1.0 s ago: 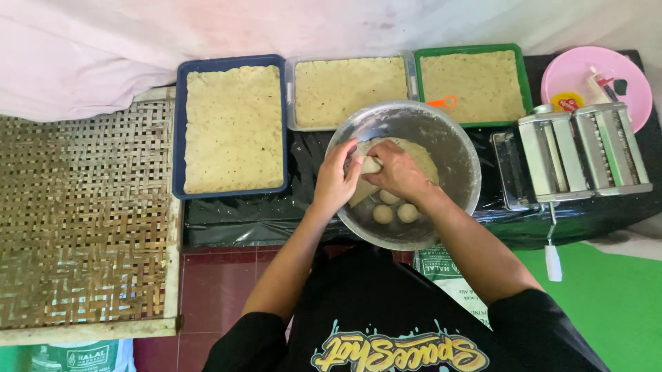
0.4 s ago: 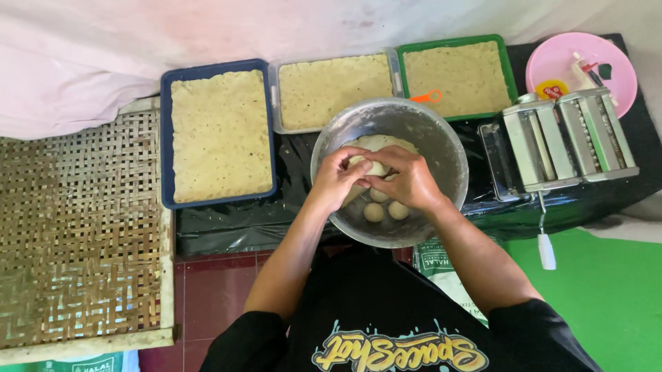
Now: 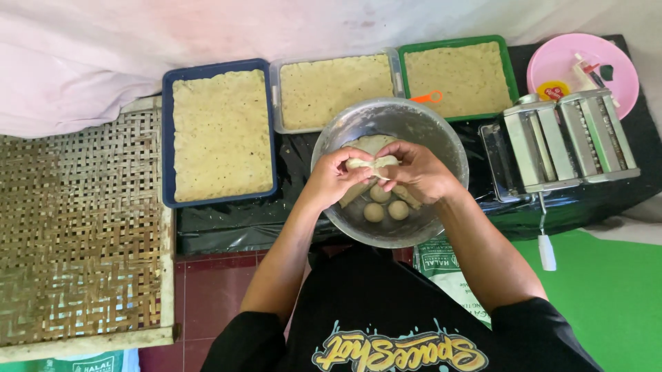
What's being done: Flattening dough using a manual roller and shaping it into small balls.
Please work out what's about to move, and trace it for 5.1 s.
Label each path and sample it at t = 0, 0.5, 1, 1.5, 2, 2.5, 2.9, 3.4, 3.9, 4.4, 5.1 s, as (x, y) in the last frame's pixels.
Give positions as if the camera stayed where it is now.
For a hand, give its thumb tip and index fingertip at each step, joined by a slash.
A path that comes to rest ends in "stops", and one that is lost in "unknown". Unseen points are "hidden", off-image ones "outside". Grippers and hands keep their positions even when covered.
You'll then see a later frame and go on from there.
small piece of dough: (372, 164) (379, 168) (410, 169) (410, 174) hidden hidden hidden hidden hidden hidden hidden
left hand: (368, 170)/(371, 160) (375, 179)/(369, 165) (364, 172)/(373, 153) (353, 179)/(370, 149) (343, 143)/(369, 117) (340, 154)/(358, 119) (338, 164)/(357, 120) (348, 177)/(347, 117) (344, 181)/(344, 121) (347, 158)/(377, 128) (327, 133)/(343, 107)
right hand: (382, 170)/(378, 158) (384, 170)/(380, 167) (410, 151)/(406, 155) (409, 144)/(400, 161) (357, 158)/(363, 113) (354, 165)/(357, 107) (340, 177)/(343, 119) (354, 168)/(354, 107) (349, 181)/(344, 117) (362, 169)/(360, 106) (354, 180)/(358, 145)

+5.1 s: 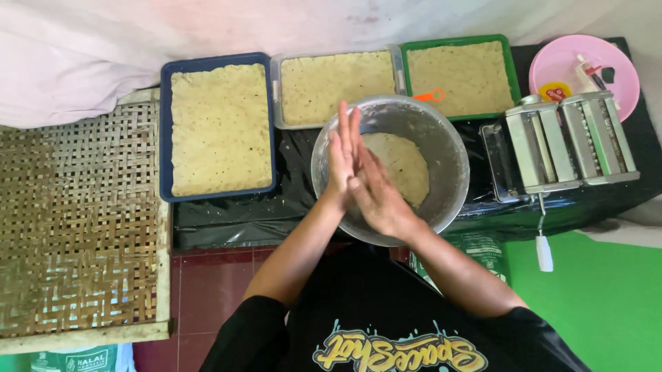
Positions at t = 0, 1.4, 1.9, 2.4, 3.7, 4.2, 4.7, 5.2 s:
small piece of dough: hidden (371, 162) hidden hidden (371, 184) (366, 188) (361, 189) (356, 188)
left hand: (331, 130)/(349, 104) (371, 175)/(370, 146) (333, 135)/(355, 120) (315, 136)/(342, 106) (321, 138)/(360, 112) (321, 138)/(360, 113) (316, 136)/(357, 113) (320, 138)/(357, 118)
right hand: (358, 178)/(363, 143) (386, 153)/(369, 151) (342, 189)/(343, 154) (349, 202)/(352, 143) (368, 199)/(367, 145) (365, 205)/(360, 150) (358, 209)/(354, 154) (350, 204)/(349, 155)

